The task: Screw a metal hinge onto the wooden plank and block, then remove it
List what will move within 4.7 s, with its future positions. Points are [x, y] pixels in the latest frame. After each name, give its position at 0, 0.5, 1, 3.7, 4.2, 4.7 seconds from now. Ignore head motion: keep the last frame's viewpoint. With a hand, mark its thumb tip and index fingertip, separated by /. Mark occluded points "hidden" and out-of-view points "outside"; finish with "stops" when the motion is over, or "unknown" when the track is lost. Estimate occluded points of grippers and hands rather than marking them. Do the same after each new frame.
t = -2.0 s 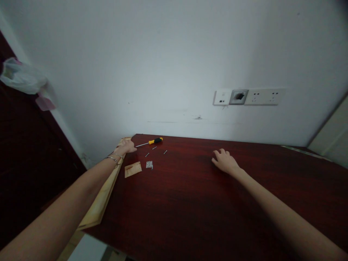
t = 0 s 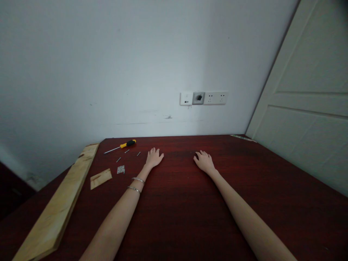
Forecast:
long wooden plank: [67, 192] [67, 192] [67, 192] [44, 180] [132, 161] [183, 170]
right hand: [195, 157]/[196, 153] [195, 157]/[196, 153] [195, 157]/[196, 153] [33, 220]/[71, 172] [134, 188]/[147, 161] [183, 199]/[193, 179]

